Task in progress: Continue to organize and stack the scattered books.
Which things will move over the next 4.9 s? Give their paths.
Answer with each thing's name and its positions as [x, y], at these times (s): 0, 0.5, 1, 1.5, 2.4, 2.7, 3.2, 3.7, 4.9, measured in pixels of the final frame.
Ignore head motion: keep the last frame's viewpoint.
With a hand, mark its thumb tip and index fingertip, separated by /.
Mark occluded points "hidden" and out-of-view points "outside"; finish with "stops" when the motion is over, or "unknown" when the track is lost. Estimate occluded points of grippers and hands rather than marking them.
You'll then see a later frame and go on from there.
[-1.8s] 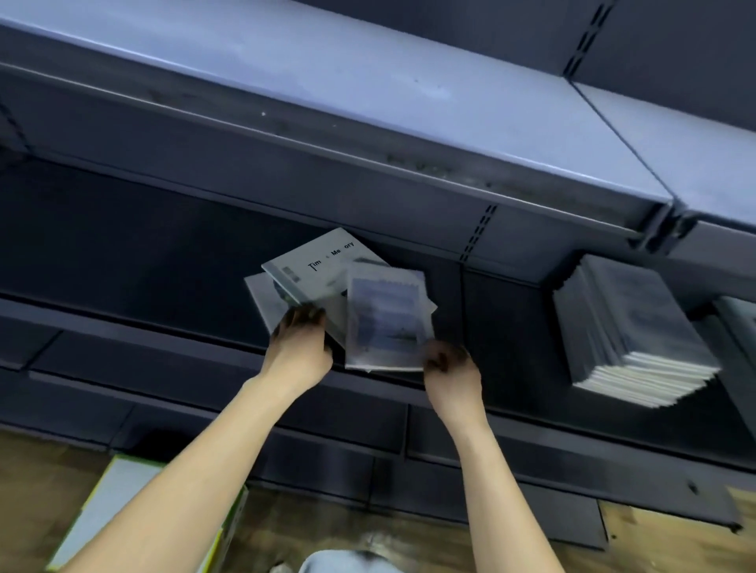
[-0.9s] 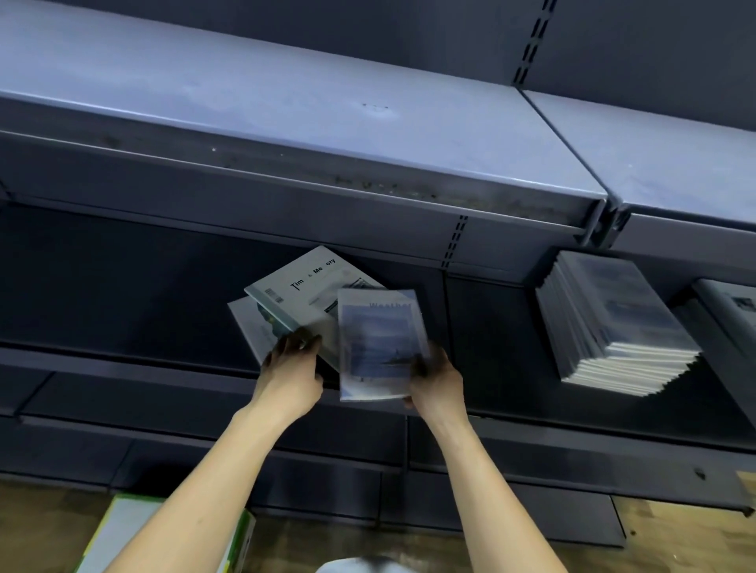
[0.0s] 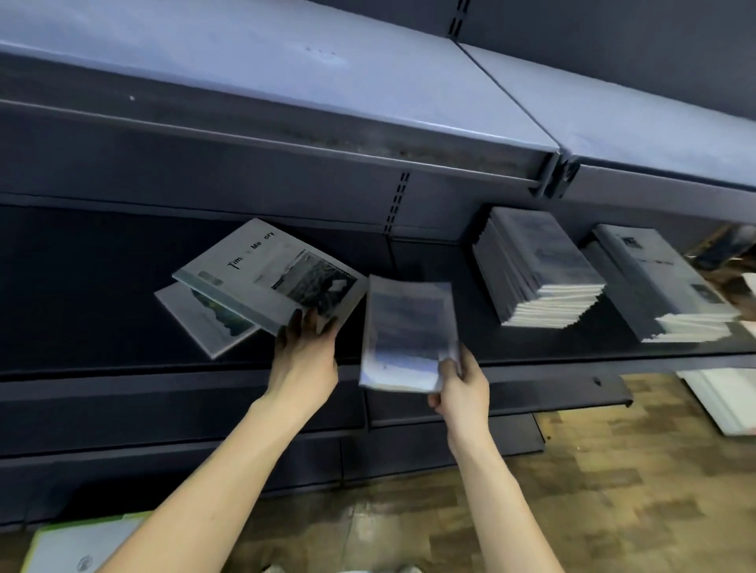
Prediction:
small pale blue notebook: [409, 334] [507, 346] [621, 413] [638, 387] [578, 283] [569, 268] [546, 249] [538, 245] [538, 245]
left hand: [325, 351]/[334, 308] [418, 369]/[431, 329] [543, 429]/[545, 381] [577, 408]/[573, 359] [542, 307]/[537, 271] [544, 293]/[537, 259] [546, 283]/[530, 263] [540, 298]/[522, 278] [414, 431]/[376, 394]
right hand: [448, 360]/[456, 341] [552, 387]/[551, 362] [688, 461]/[680, 430] [714, 435]/[704, 405] [628, 309]/[635, 289] [608, 307]/[632, 275] [586, 285]/[596, 264] [608, 290]/[606, 264] [454, 431]/[430, 373]

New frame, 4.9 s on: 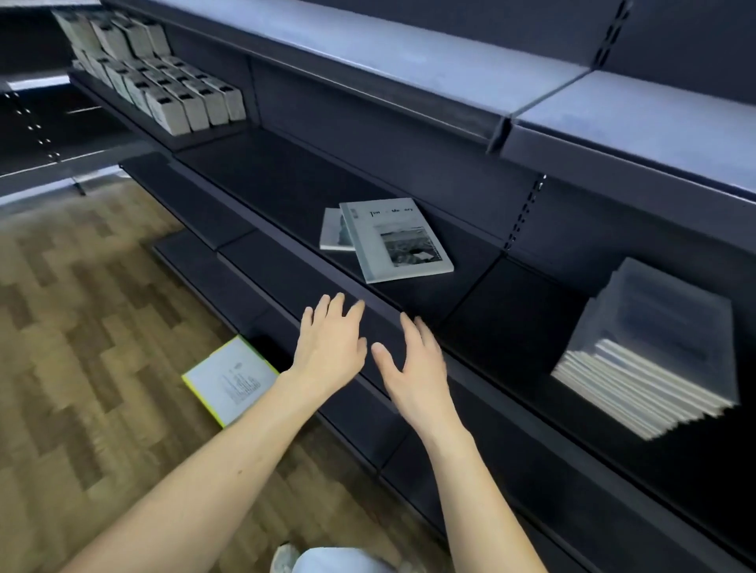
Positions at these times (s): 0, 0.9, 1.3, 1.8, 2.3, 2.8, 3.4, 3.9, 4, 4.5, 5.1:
large Time Memory notebook: [395, 239] [395, 239] [393, 237] [393, 246] [403, 260] [405, 279] [471, 340] [577, 519] [600, 569] outside outside
left hand: [363, 333]/[358, 291] [303, 289]/[307, 260] [323, 262]/[329, 239] [342, 255]/[349, 233] [336, 251]/[351, 234] [333, 254]/[353, 237] [390, 293]/[418, 276] [453, 419]/[496, 391] [469, 456]/[515, 425] [567, 552]/[624, 523] [731, 556]/outside
right hand: [378, 341]/[403, 308] [326, 286]/[345, 271] [376, 259]/[404, 247] [390, 254]/[440, 247] [405, 262]/[432, 282] [406, 298]/[424, 299] [467, 396]/[460, 383] outside outside outside outside

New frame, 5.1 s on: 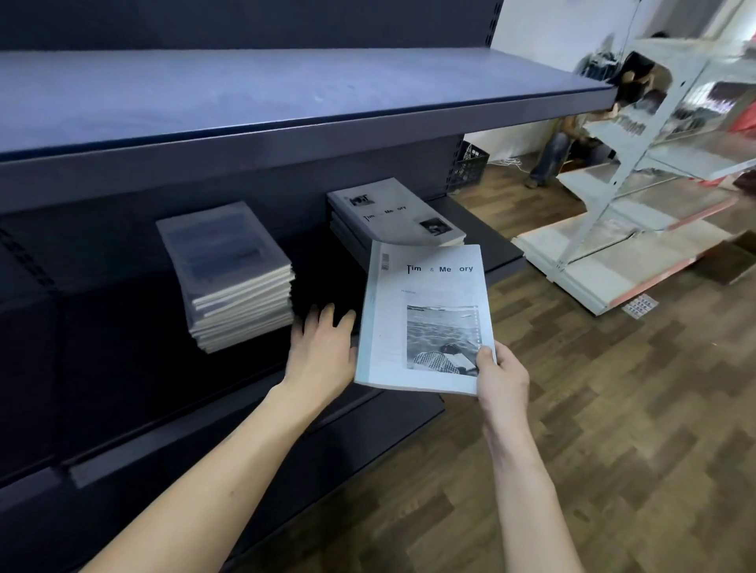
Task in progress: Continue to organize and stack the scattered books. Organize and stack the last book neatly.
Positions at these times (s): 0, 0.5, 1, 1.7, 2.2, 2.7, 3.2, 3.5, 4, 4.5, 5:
large Time Memory notebook: [425, 317] [415, 274] [406, 246] [390, 225] [390, 213] stops
left hand: [355, 340]/[349, 306] [374, 304]/[366, 276] [383, 299]/[368, 268] [369, 258]/[354, 233] [376, 271]/[355, 246] [334, 330]/[300, 311] [156, 469]/[78, 443] outside outside outside outside
right hand: [487, 348]/[473, 340] [481, 277]/[466, 282] [454, 283]/[453, 250] [435, 246]/[431, 217] [417, 251]/[410, 230] [362, 306]/[345, 278] [188, 450]/[176, 393] outside/[14, 509] outside outside outside

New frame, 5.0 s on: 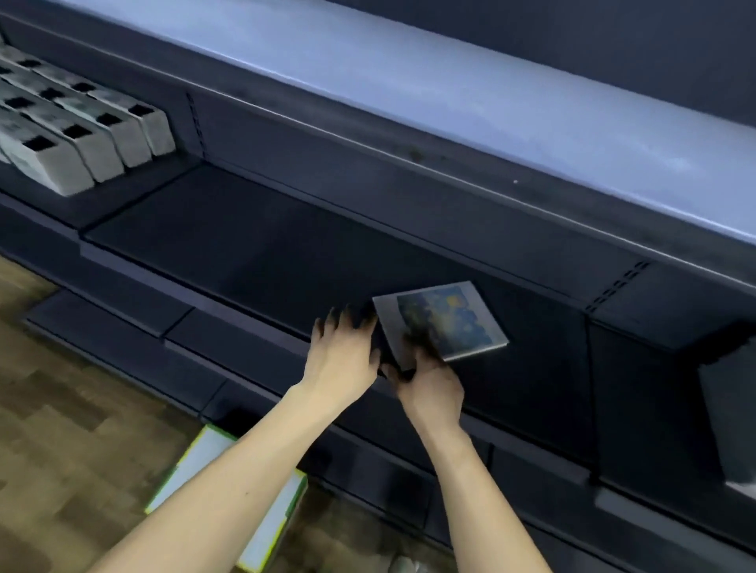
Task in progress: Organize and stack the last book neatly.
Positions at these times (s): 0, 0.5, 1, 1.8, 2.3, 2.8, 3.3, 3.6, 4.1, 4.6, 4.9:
small starry-sky notebook: [439, 323] [441, 341] [461, 387] [532, 420] [753, 531] outside outside outside outside outside outside
left hand: [374, 345]/[373, 301] [400, 342]/[406, 302] [417, 369]/[424, 336] [459, 404]/[467, 368] [616, 503]/[629, 453] outside outside outside outside outside outside
right hand: [385, 358]/[409, 332] [454, 388]/[447, 383] [490, 438]/[521, 433] [569, 488]/[575, 457] outside outside outside outside outside outside outside

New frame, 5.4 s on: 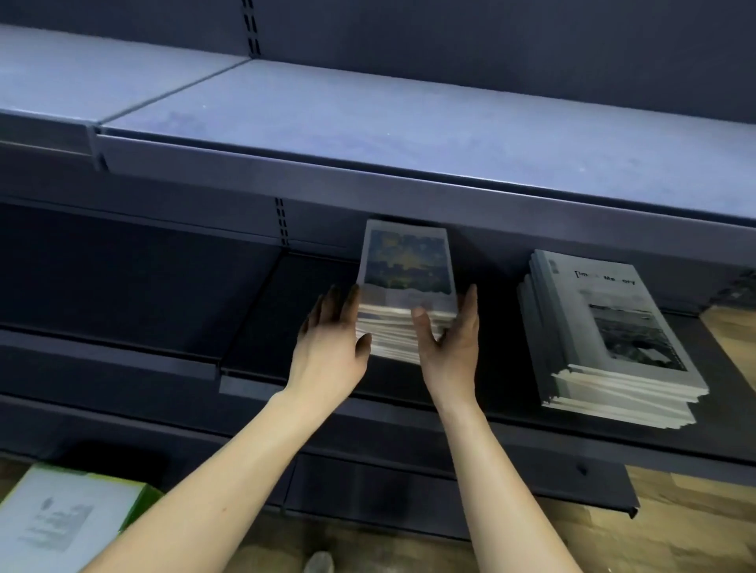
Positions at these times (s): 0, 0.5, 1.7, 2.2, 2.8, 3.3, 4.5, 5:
stack of small notebooks: [404, 307] [403, 308] [405, 300] [400, 292] stops
left hand: [368, 331]/[353, 278] [381, 355]/[358, 295] [403, 355]/[342, 284] [405, 340]/[345, 272] [389, 328]/[367, 294] [393, 315]/[370, 283] [367, 287]/[349, 247] [370, 282]/[357, 251]
right hand: [415, 309]/[475, 284] [388, 352]/[467, 314] [388, 355]/[449, 301] [391, 340]/[434, 293] [396, 339]/[426, 301] [397, 323]/[437, 288] [427, 292]/[453, 271] [436, 290]/[452, 267]

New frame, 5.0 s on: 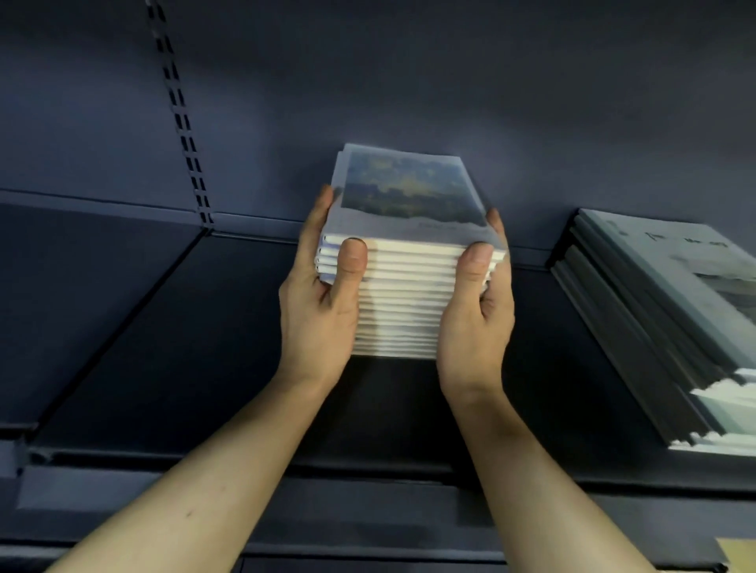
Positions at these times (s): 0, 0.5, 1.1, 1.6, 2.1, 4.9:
left hand: [355, 238]/[325, 190] [374, 251]/[337, 210] [389, 330]/[361, 271] [382, 356]/[360, 274] [384, 354]/[360, 262] unknown
right hand: [482, 247]/[494, 215] [465, 245]/[478, 220] [389, 331]/[434, 266] [398, 353]/[444, 282] [399, 348]/[510, 252] unknown

